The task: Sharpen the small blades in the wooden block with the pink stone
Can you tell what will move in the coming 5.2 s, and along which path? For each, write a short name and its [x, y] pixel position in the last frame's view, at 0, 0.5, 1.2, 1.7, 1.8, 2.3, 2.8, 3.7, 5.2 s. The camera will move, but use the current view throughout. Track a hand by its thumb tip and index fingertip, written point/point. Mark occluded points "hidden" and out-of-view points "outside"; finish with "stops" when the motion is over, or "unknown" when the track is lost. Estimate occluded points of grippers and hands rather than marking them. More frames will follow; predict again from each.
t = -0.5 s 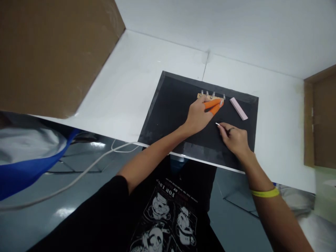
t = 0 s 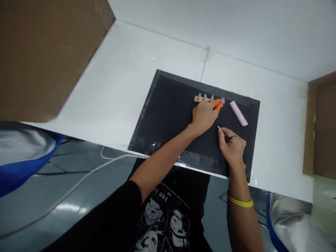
small clear blade on metal peg: [224, 100] [224, 100] [224, 100] [224, 100] [224, 100] [224, 100] [224, 100] [224, 100] [230, 107]
thin dark tool with white tip: [224, 133] [226, 133] [224, 131] [229, 130] [233, 128] [237, 130] stops
left hand: [215, 107]/[213, 109] [214, 104]/[211, 106] [221, 110]/[214, 103] [222, 110]/[218, 102] [219, 112]/[216, 104] [217, 116]/[213, 112] [220, 115]/[216, 106] [220, 109]/[217, 100] [221, 110]/[223, 110]
right hand: [220, 131]/[218, 129] [222, 131]/[219, 129] [222, 130]/[217, 129] [226, 129]/[221, 127] [229, 128]/[224, 127] [232, 126]/[228, 126] stops

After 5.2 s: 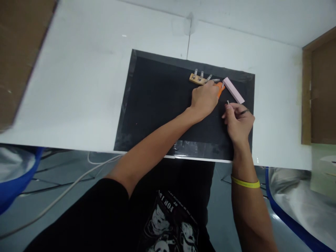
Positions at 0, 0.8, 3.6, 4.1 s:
small clear blade on metal peg: [223, 85] hidden [252, 117] [251, 115]
thin dark tool with white tip: [235, 110] [263, 59] [265, 71] [266, 66]
right hand: [227, 104]/[225, 107] [263, 59]/[257, 64] [273, 66]/[270, 53] [274, 58]/[269, 52]

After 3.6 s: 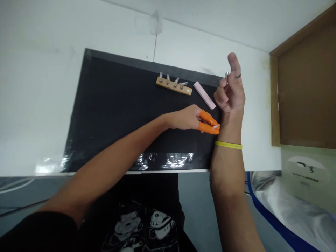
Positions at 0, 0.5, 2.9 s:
right hand: [233, 73]/[230, 60] [234, 66]/[231, 58] [230, 72]/[228, 72]

